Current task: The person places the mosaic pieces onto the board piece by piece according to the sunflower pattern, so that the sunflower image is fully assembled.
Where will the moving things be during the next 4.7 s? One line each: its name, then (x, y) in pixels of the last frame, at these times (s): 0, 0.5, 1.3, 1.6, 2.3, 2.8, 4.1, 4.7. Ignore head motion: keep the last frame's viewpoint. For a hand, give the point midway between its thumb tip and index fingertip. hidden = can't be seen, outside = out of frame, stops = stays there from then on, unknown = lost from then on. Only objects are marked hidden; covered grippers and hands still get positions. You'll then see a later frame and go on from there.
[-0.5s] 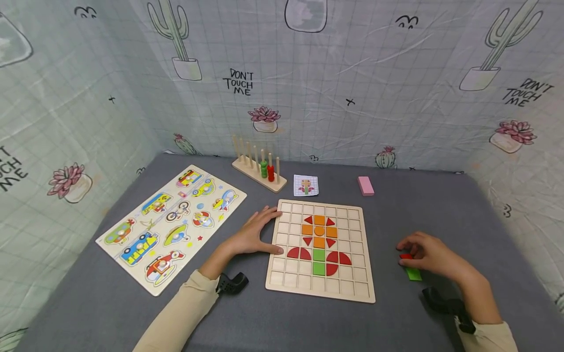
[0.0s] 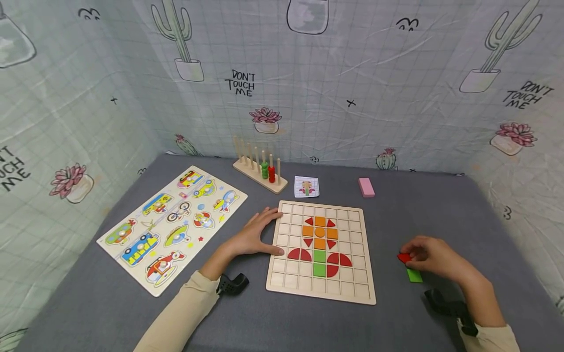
red quarter-circle mosaic piece: (405, 257) (392, 253) (347, 259) (332, 260) (312, 267) (307, 267) stops
right hand: (403, 263) (390, 258) (344, 263) (328, 265) (309, 275) (305, 274) (352, 267) (388, 272)

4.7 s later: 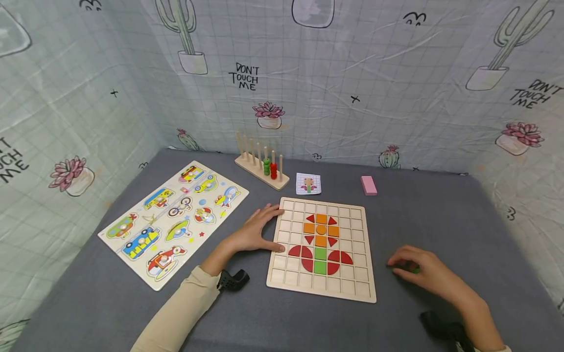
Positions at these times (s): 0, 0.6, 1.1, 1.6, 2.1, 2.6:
green square mosaic piece: hidden (412, 269) (405, 267) (387, 266) (360, 270) hidden
right hand: (390, 271) (403, 274) (401, 270) (381, 269) (352, 276) unknown

